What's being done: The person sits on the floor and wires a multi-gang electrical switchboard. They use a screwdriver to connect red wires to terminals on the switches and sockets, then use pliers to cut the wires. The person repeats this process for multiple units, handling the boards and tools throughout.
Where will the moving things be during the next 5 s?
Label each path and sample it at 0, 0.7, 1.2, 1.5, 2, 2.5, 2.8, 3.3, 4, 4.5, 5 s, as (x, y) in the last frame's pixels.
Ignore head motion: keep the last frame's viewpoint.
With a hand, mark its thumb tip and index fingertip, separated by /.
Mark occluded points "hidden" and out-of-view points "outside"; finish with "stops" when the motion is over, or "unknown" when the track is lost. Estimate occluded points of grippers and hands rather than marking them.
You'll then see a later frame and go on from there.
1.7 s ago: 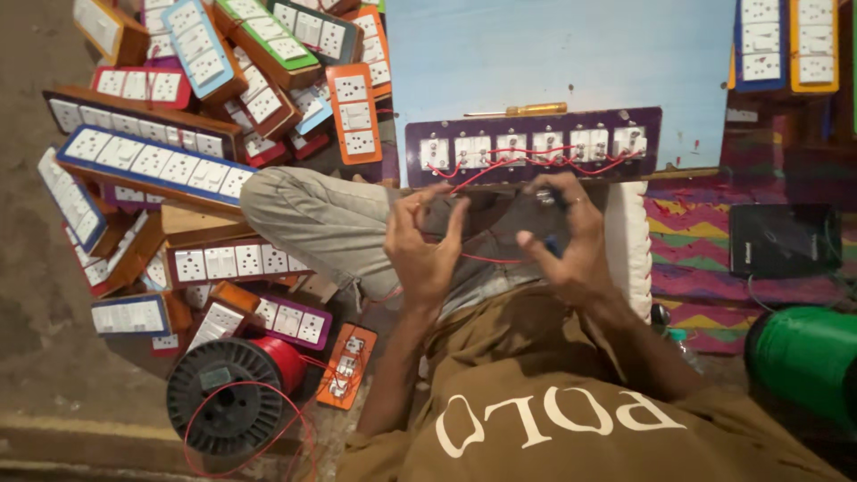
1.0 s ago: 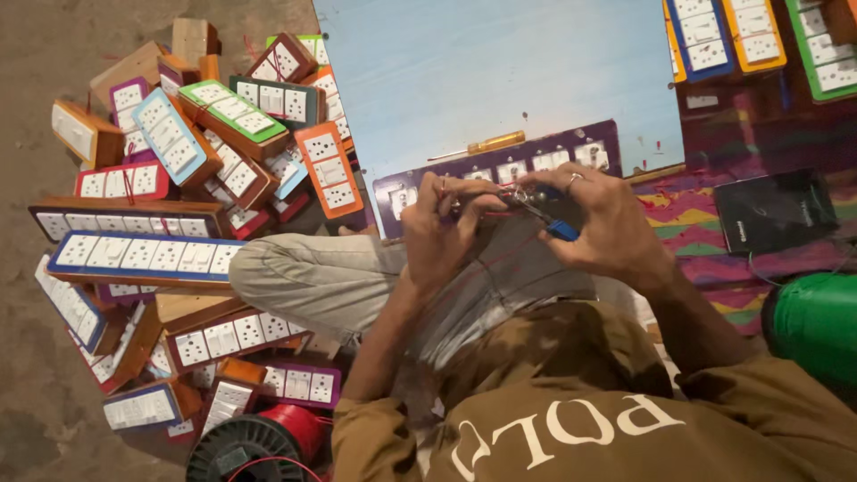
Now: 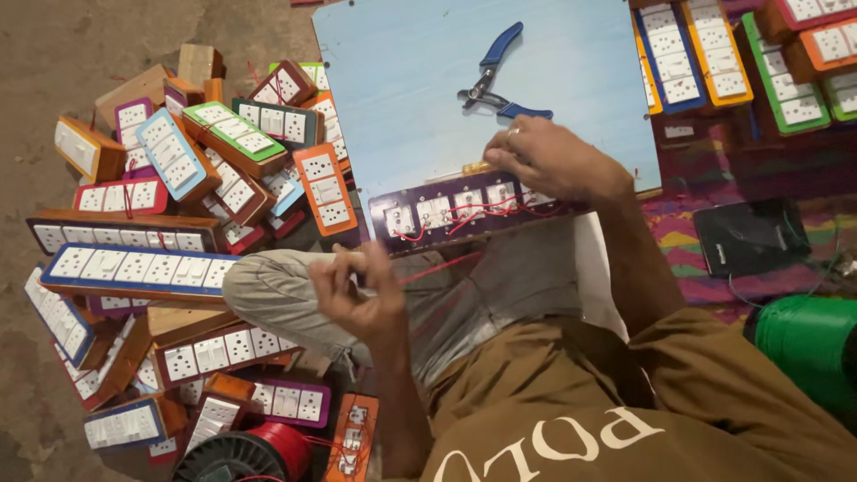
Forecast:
purple switchboard panel: (485, 205) (485, 200) (484, 197) (483, 197) (498, 195) stops
yellow screwdriver: (469, 170) (419, 193) (408, 233) (429, 234) (462, 236) (491, 238) (485, 238) (482, 231) (481, 229) (469, 211) hidden
red wire: (439, 268) (437, 290) (437, 296) hidden hidden hidden (407, 278) (434, 284) (436, 295) (435, 298) (465, 301)
left hand: (376, 245)/(362, 269) (414, 229)/(393, 230) (415, 241)/(384, 226) (416, 248)/(388, 227) (430, 204)/(397, 222) (400, 227)/(392, 236) (352, 248)/(371, 256) (408, 238)/(400, 229) (413, 244)/(414, 218) (414, 242)/(413, 205) (434, 222)/(402, 203)
right hand: (488, 157)/(490, 155) (411, 195)/(401, 177) (398, 254)/(388, 229) (408, 255)/(364, 260) (476, 231)/(480, 204) (449, 224)/(451, 212) (448, 227)/(449, 219) (442, 220)/(441, 209) (443, 218)/(444, 208) (446, 239)/(444, 191) (439, 205)/(442, 186)

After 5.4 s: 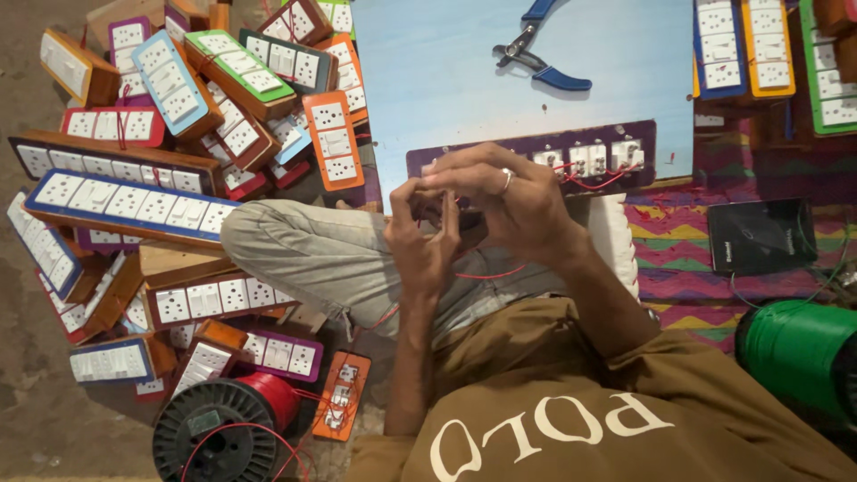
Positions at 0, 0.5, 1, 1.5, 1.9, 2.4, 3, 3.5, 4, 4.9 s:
blue-handled pliers: (530, 48) (530, 48) (530, 48) (530, 48) (530, 48) (530, 48) (530, 48) (525, 15) (613, 33) (607, 196)
yellow screwdriver: hidden hidden hidden hidden (436, 196) hidden hidden hidden (489, 129) (489, 129)
red wire: (487, 276) (491, 276) (489, 274) (498, 273) (498, 274) (472, 265) (496, 146) (512, 62) (501, 63) (403, 94)
left hand: (450, 195)/(423, 180) (451, 207)/(432, 186) (447, 205)/(421, 185) (452, 198)/(419, 192) (440, 202)/(430, 190) (426, 189)/(426, 155) (539, 305)/(556, 294) (557, 176)/(551, 167) (545, 174)/(540, 162) (493, 155)/(510, 139)
right hand: (443, 194)/(432, 186) (433, 209)/(412, 198) (439, 205)/(409, 177) (436, 214)/(413, 182) (449, 202)/(426, 175) (534, 175)/(525, 158) (561, 273)/(565, 276) (515, 32)/(497, 24) (618, 46)/(615, 26) (584, 195)/(593, 190)

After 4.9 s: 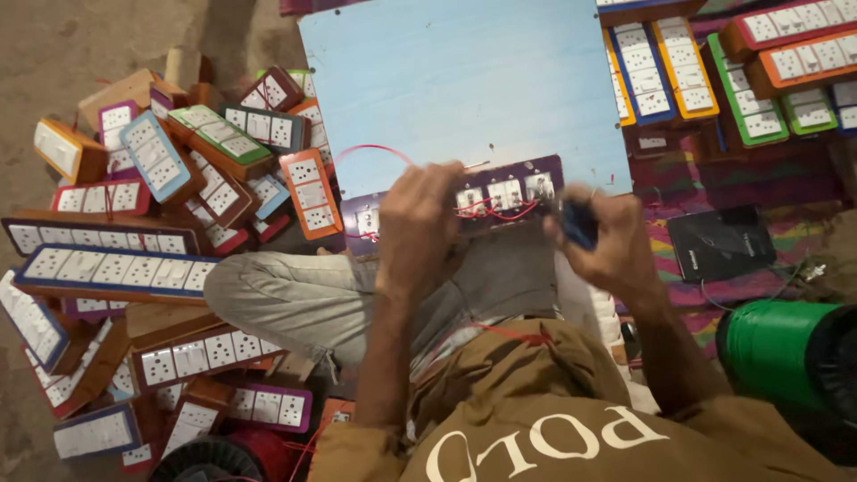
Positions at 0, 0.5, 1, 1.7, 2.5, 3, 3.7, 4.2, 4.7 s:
purple switchboard panel: (453, 204) (471, 204) (470, 201) (471, 201) (468, 195) (479, 191) (486, 186) (489, 185) (495, 184)
blue-handled pliers: (573, 221) (485, 123) stops
red wire: (368, 146) (376, 148) (376, 146) (379, 141) (373, 141) (380, 139) (379, 133) stops
black smartphone: hidden hidden hidden hidden (503, 30) (696, 105) (641, 229) (642, 232) (647, 233)
left hand: (455, 192)/(467, 177) (482, 178)/(471, 178) (483, 177)/(473, 179) (476, 177)/(473, 173) (480, 177)/(471, 175) (481, 177)/(476, 179) (480, 171)/(471, 176) stops
right hand: (546, 221)/(556, 217) (592, 6)/outside (608, 23)/(605, 34) (475, 161)/(470, 157) outside/(524, 6) (738, 99)/(695, 113) (663, 203)/(638, 214) (672, 211)/(644, 223) (646, 224)/(652, 233)

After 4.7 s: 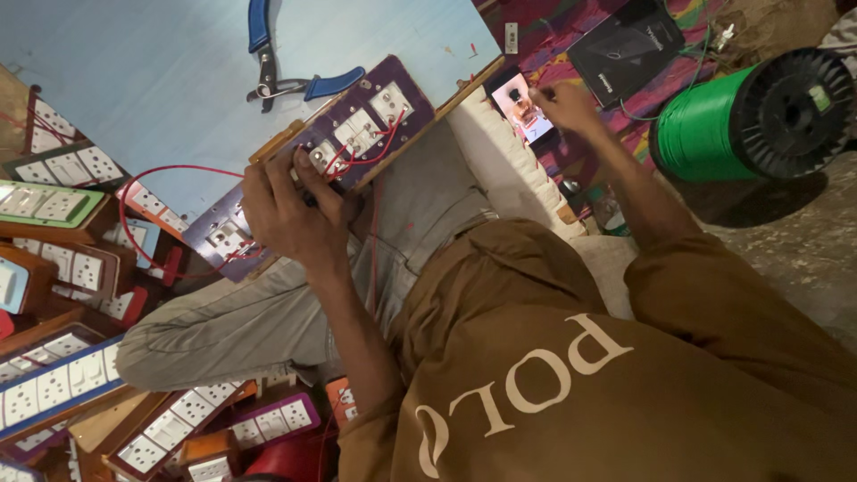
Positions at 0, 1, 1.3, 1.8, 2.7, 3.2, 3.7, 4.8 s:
purple switchboard panel: (309, 166) (302, 180) (301, 180) (288, 189) (177, 262) stops
blue-handled pliers: (281, 70) (281, 70) (281, 70) (281, 70) (281, 70) (281, 70) (407, 16) (272, 74)
red wire: (145, 170) (149, 180) (145, 176) (131, 184) (128, 191) (138, 202) (126, 200) (157, 174)
black smartphone: (521, 107) (514, 105) (514, 104) (512, 103) (474, 142) stops
left hand: (296, 149)/(292, 152) (298, 155)/(292, 161) (298, 153)/(292, 161) (296, 154)/(288, 160) (294, 231)/(283, 225) (309, 215)/(297, 207) (304, 196)/(294, 190) (331, 206)/(318, 219)
right hand: (526, 88)/(537, 92) (513, 128)/(531, 87) (511, 124)/(533, 89) (509, 123)/(529, 92) (372, 236)/(381, 219) unknown

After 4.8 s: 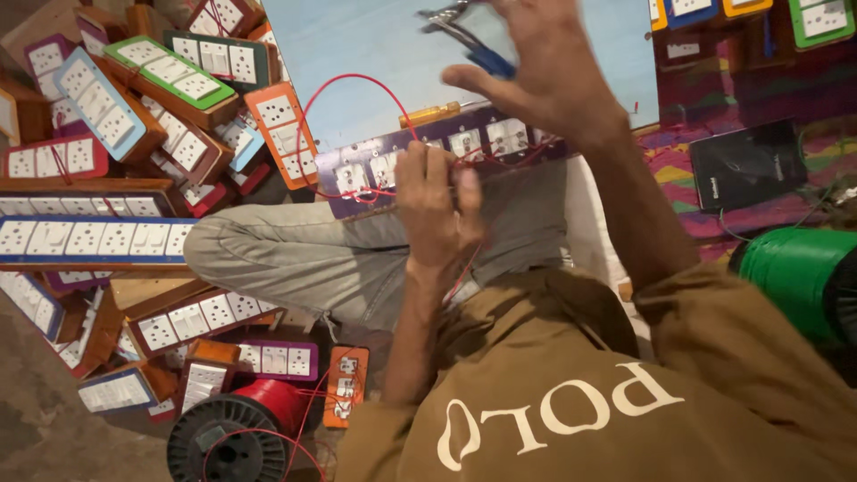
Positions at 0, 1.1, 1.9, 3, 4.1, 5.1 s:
purple switchboard panel: (446, 155) (446, 155) (446, 155) (435, 146) (448, 141) (381, 54)
blue-handled pliers: (469, 32) (405, 12) (405, 12) (405, 12) (416, 26) hidden
yellow screwdriver: (439, 112) (535, 51) (550, 40) (542, 125) hidden hidden
red wire: (348, 75) (383, 67) (374, 78) (374, 77) (382, 65) outside
light blue work table: (462, 60) (462, 60) (462, 60) (462, 60) (469, 56) outside
long open wooden box: hidden hidden hidden hidden (457, 172) (415, 158)
left hand: (470, 167)/(455, 173) (461, 161)/(470, 136) (474, 140)/(471, 123) (502, 144)/(490, 126) (296, 125)/(296, 112) (100, 112)/(165, 119)
right hand: (457, 82)/(468, 17) (543, 51)/(529, 53) (554, 43)/(563, 24) (523, 139)/(526, 121) (611, 17)/(606, 6) (661, 39)/(671, 8)

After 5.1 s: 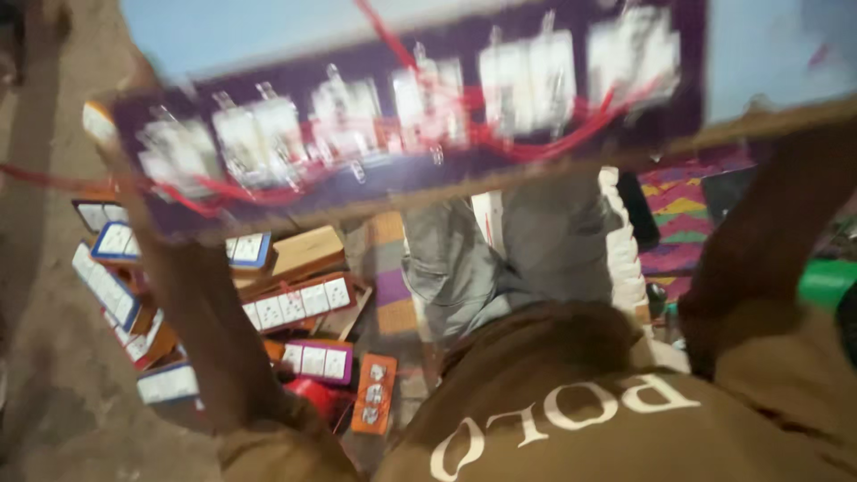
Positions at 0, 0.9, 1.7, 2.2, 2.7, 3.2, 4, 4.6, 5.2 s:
purple switchboard panel: (408, 104) (459, 193) (461, 175) (464, 177) (451, 181) (449, 181) (408, 268) (397, 266) (464, 102)
blue-handled pliers: hidden (427, 126) (436, 112) (442, 116) (420, 117) (420, 117) (420, 117) (420, 117) hidden
red wire: (388, 37) (395, 135) (408, 109) (412, 109) (401, 119) (420, 233) (421, 364) (354, 373) (468, 158)
light blue work table: (482, 33) (461, 82) (475, 99) (476, 106) (422, 98) stops
long open wooden box: (428, 190) (458, 219) hidden hidden hidden (445, 173) stops
left hand: (186, 142)/(232, 150) (329, 166)/(351, 183) (312, 221)/(328, 216) (366, 213)/(372, 207) (346, 244)/(353, 241) (449, 250)/(470, 218) (356, 275)/(463, 246) (410, 199)/(486, 162) (462, 165)/(464, 143)
right hand: (667, 97)/(679, 70) (613, 88)/(610, 73) (672, 66)/(670, 64) (596, 144)/(605, 138) (544, 103)/(538, 92) (474, 225)/(474, 254) (534, 377)/(536, 364) (509, 240)/(518, 199) (528, 150)/(541, 74)

